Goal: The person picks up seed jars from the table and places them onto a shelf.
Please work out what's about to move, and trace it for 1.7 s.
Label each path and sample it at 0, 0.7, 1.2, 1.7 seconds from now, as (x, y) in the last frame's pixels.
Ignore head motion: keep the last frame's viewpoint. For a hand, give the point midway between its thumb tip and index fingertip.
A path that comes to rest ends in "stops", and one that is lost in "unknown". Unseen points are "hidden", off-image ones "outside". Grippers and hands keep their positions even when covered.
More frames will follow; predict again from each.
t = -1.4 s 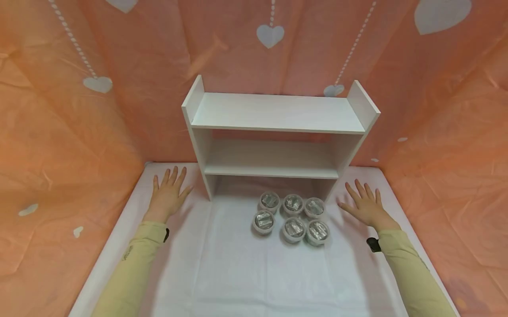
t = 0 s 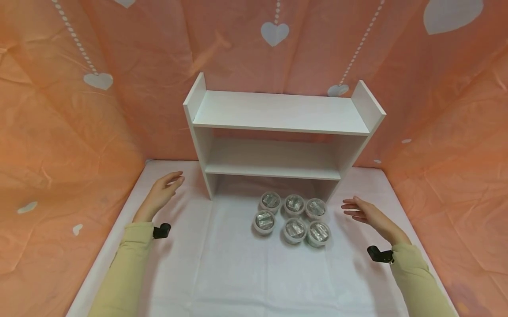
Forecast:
left hand: (180, 175) (178, 167) (181, 157) (189, 151)
right hand: (345, 200) (336, 211) (332, 216) (327, 221)

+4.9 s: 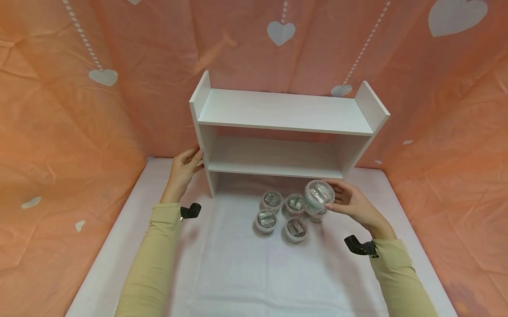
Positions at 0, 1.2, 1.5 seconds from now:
clear plastic seed jar with green label: (318, 196) (292, 172) (286, 159)
right hand: (319, 195) (293, 168) (287, 154)

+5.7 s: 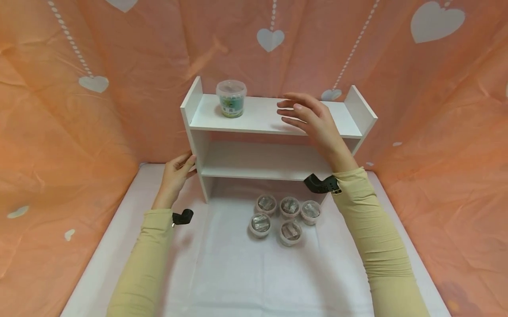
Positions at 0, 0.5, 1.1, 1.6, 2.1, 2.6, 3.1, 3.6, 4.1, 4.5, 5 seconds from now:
right hand: (285, 100) (295, 132) (302, 167) (303, 184) (304, 201) (303, 212) (300, 218) (297, 222) (293, 228) (291, 231) (290, 232)

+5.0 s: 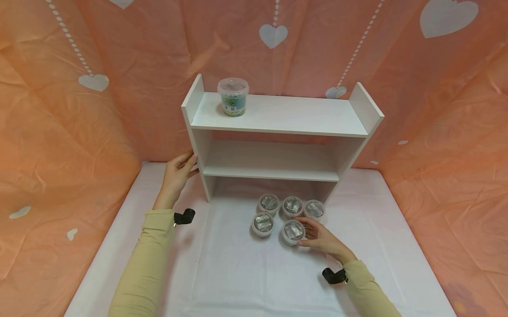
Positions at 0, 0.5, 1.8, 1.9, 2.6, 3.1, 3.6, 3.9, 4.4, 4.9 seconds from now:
clear plastic seed jar with green label: (294, 232) (295, 233) (308, 205) (310, 201) (315, 176) (315, 163) (312, 146) (306, 133) (298, 112) (290, 107)
right hand: (293, 232) (294, 232) (309, 204) (310, 200) (316, 174) (316, 161) (312, 143) (306, 128) (297, 106) (288, 98)

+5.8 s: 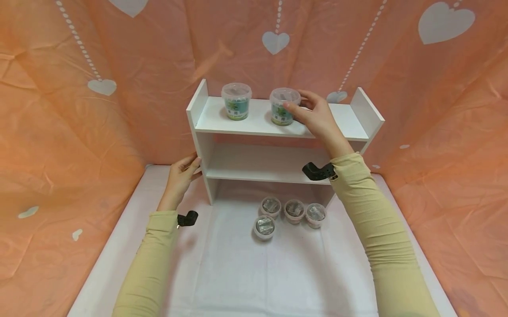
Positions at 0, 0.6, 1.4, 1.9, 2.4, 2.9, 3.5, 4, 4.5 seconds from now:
right hand: (284, 97) (292, 95) (315, 101) (321, 111) (320, 132) (312, 153) (294, 182) (291, 197) (286, 209)

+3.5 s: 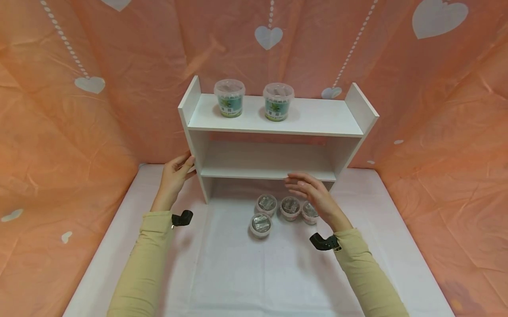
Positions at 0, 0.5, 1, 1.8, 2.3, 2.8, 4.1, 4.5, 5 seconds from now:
right hand: (290, 179) (287, 195) (282, 207) (278, 213) (274, 217) (271, 220) (260, 226) stops

